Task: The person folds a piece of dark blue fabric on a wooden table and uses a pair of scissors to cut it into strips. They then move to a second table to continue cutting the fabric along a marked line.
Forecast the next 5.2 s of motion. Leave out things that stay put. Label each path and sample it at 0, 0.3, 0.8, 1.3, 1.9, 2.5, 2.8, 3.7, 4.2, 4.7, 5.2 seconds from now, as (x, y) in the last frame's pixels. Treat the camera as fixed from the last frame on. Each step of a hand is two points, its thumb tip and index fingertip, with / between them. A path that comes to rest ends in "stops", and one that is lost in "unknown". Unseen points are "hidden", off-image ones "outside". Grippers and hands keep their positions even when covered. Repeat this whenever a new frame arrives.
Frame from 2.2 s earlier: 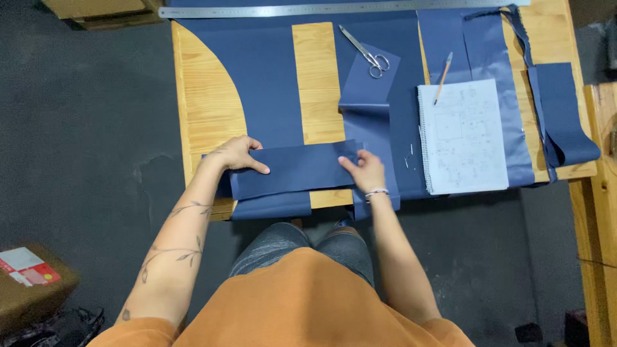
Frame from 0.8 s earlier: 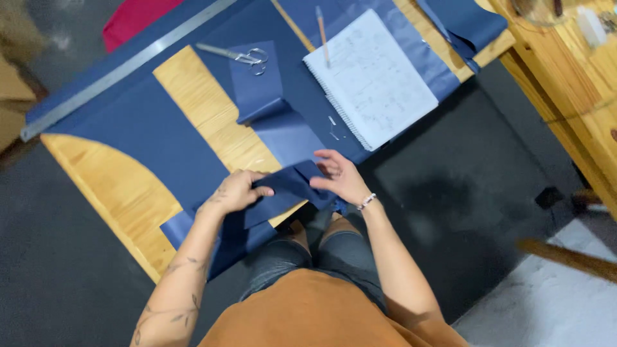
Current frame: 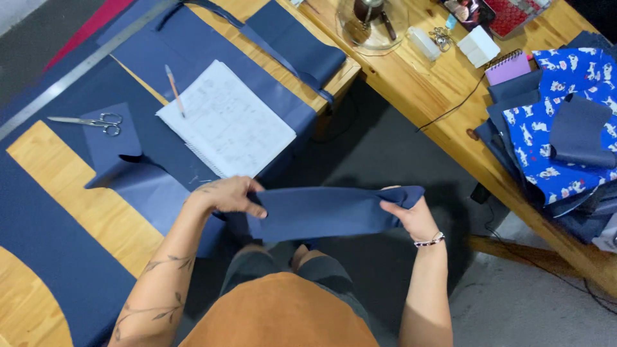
folded dark blue fabric strip: (323, 212) (327, 141) (290, 58) (292, 48) (443, 111) (504, 96) (462, 101) stops
folded dark blue fabric strip: (297, 43) (297, 43) (297, 43) (288, 38) (457, 83) (524, 76) (478, 86) (495, 83) hidden hidden hidden
short folded blue fabric strip: (583, 132) (583, 132) (583, 132) (583, 132) (583, 132) (583, 132) (583, 132) (553, 135) (472, 94) (468, 93) (458, 88)
left hand: (268, 219)/(266, 208) (279, 125)/(271, 114) (284, 10)/outside (318, 66)/(315, 86) (414, 85)/(407, 89) (464, 103)/(455, 109) (435, 110)/(430, 112) (509, 129)/(496, 137) (436, 130)/(431, 135) (378, 128)/(377, 130) (263, 187)/(264, 185)
right hand: (380, 203)/(382, 192) (382, 147)/(391, 134) (327, 74)/(335, 81) (331, 65)/(336, 69) (508, 111)/(526, 91) (585, 72)/(595, 55) (537, 76)/(549, 63) (558, 144)/(562, 155) (469, 98)/(477, 103) (477, 109)/(495, 106) (288, 130)/(300, 119)

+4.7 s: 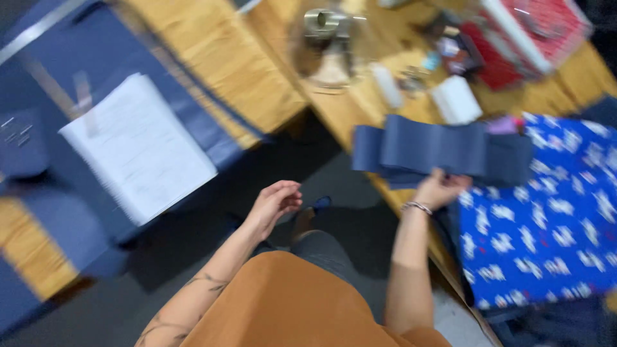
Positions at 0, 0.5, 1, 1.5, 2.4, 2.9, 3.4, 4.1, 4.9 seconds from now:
short folded blue fabric strip: (436, 147) (410, 144) stops
spiral notebook: (138, 148) (138, 148) (140, 145) (178, 124) (185, 22) (199, 32) stops
orange ballpoint pen: (85, 104) (85, 104) (85, 104) (81, 95) (127, 101) (202, 62) (206, 58) stops
left hand: (296, 187)/(299, 185) (160, 226)/(167, 222) (91, 210)/(94, 203) (82, 108)/(82, 116) (131, 101)/(128, 97) (160, 113)/(156, 107) (170, 185)/(138, 164) (149, 180)/(149, 181) (90, 240)/(82, 238)
right hand: (438, 170)/(458, 173) (204, 163)/(224, 150) (194, 163)/(205, 154) (243, 135)/(247, 123) (235, 47)/(238, 14) (212, 77)/(208, 72) (170, 106)/(166, 89) (165, 135)/(164, 127) (113, 184)/(106, 177)

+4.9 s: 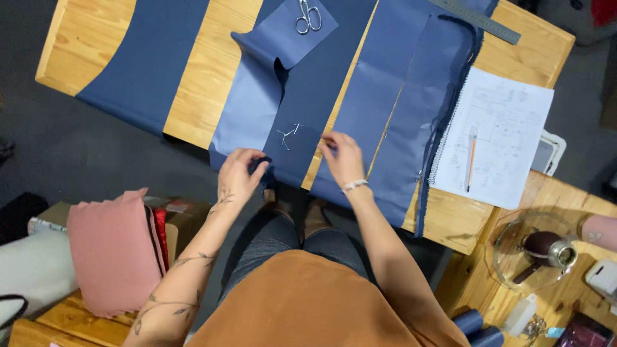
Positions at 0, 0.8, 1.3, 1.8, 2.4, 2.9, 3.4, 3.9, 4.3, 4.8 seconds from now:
bunch of sewing pins: (288, 135) (288, 135) (288, 135) (288, 135) (287, 132) (352, 148) (414, 164) (443, 174) hidden hidden
left hand: (266, 164)/(264, 156) (277, 157)/(280, 144) (272, 139)/(278, 132) (275, 138)/(272, 136) (279, 142)/(276, 141) (274, 138)/(273, 141) (414, 166)/(416, 166) (447, 182)/(450, 172) (373, 170)/(375, 165) (248, 153)/(219, 122)
right hand: (319, 146)/(322, 137) (292, 143)/(289, 139) (280, 149)/(289, 143) (283, 152)/(290, 152) (287, 133)/(292, 127) (313, 144)/(306, 137) (417, 169)/(420, 163) (462, 167)/(460, 167) (457, 168)/(460, 163) (309, 67)/(319, 48)

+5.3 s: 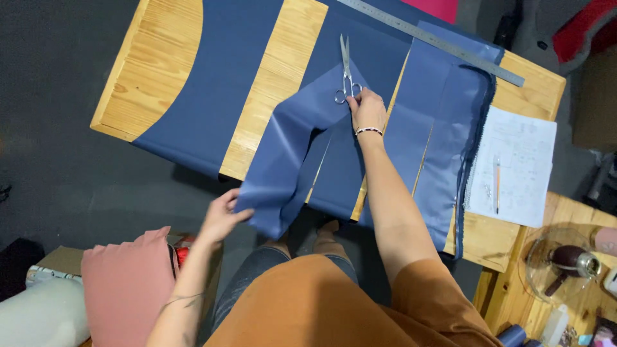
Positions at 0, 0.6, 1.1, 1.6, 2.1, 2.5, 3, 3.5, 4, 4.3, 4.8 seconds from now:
metal scissors: (346, 75) (345, 101) (388, 175) (354, 219) (357, 167) (360, 172) stops
long shiny blue fabric strip: (287, 149) (291, 174) (274, 207) (256, 293) (229, 291) (238, 234) (279, 174) (286, 177) (284, 175) (288, 178) (274, 190)
left hand: (258, 214)/(252, 191) (233, 244)/(230, 245) (221, 312)/(236, 292) outside/(220, 338) (188, 337)/(185, 321) (183, 276)/(186, 244) (293, 199)/(267, 160) (302, 208)/(286, 178) (297, 201)/(284, 182) (296, 197)/(285, 180) (274, 211)/(264, 201)
right hand: (348, 99)/(357, 101) (350, 122)/(355, 115) (369, 175)/(369, 191) (335, 234)/(338, 240) (363, 190)/(370, 179) (287, 238)/(300, 216) (313, 218)/(320, 217) (312, 210)/(328, 207) (306, 219)/(326, 213) (395, 225)/(400, 225) (483, 193)/(486, 192)

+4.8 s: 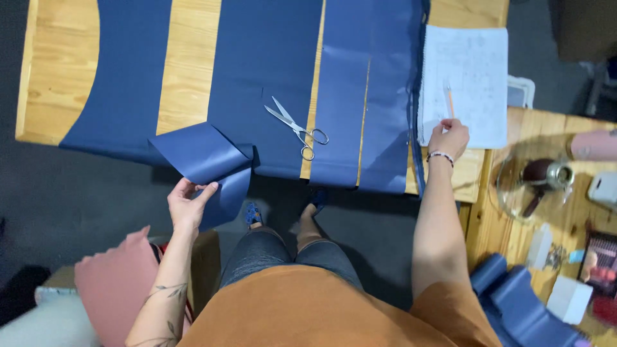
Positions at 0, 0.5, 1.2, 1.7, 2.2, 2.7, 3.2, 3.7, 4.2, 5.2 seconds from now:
spiral notebook: (464, 87) (464, 87) (464, 87) (464, 87) (464, 87) (464, 87) (464, 87) (464, 87) (464, 87) (451, 103)
metal scissors: (298, 129) (298, 129) (321, 130) (333, 105) (316, 138) (292, 168) (384, 127) (390, 78) (427, 51) (442, 76)
long shiny blue fabric strip: (210, 166) (204, 172) (228, 189) hidden hidden hidden hidden hidden hidden hidden
large dark blue fabric sheet: (265, 67) (265, 67) (265, 67) (274, 70) (263, 80) (246, 81) (237, 75) (224, 71) stops
long steel ruler: (412, 3) (412, 3) (412, 3) (412, 3) (412, 3) (412, 3) (412, 3) (412, 3) (412, 3) outside
left hand: (215, 187)/(203, 179) (215, 203)/(198, 200) (216, 190)/(205, 175) (262, 109)/(244, 76) (244, 140)/(230, 107) (208, 156)/(201, 122) (243, 132)/(232, 112) (387, 90)/(372, 68) (343, 34)/(345, 21) outside
right hand: (440, 126)/(443, 125) (314, 151)/(321, 137) (324, 151)/(337, 147) (329, 125)/(346, 125) (313, 157)/(331, 157) (290, 188)/(309, 184) (373, 147)/(390, 151) (389, 99)/(408, 85) (415, 76)/(440, 78) (428, 91)/(450, 100)

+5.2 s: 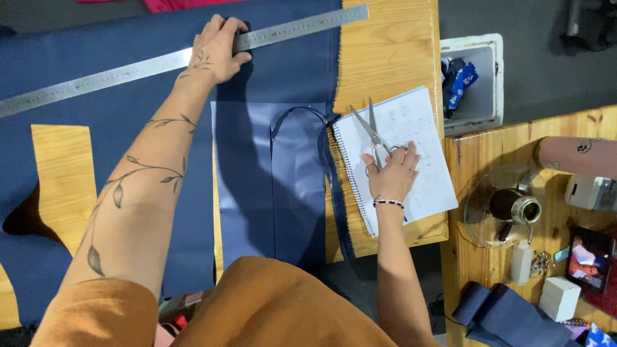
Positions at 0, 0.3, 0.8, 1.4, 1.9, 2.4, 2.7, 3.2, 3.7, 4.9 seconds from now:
spiral notebook: (393, 159) (396, 171) stops
metal scissors: (375, 138) (381, 143) (347, 119) (332, 67) (345, 190) (330, 195) (321, 196) (273, 198) (298, 179) (316, 165)
long steel ruler: (154, 67) (155, 61) (131, 66) stops
left hand: (248, 58)/(244, 29) (255, 55)/(247, 17) (249, 41)/(239, 7) (237, 29)/(215, 1) (268, 207)/(267, 183) (247, 263)/(218, 249) (239, 253)/(234, 261) (220, 265)/(228, 263) (219, 262)/(218, 259) (282, 170)/(293, 126)
right hand: (365, 156)/(391, 156) (370, 161)/(393, 166) (330, 136)/(344, 144) (321, 94)/(343, 96) (325, 202)/(335, 203) (308, 219)/(317, 225) (303, 223)/(313, 224) (266, 219)/(272, 233) (277, 204)/(285, 210) (312, 185)/(326, 193)

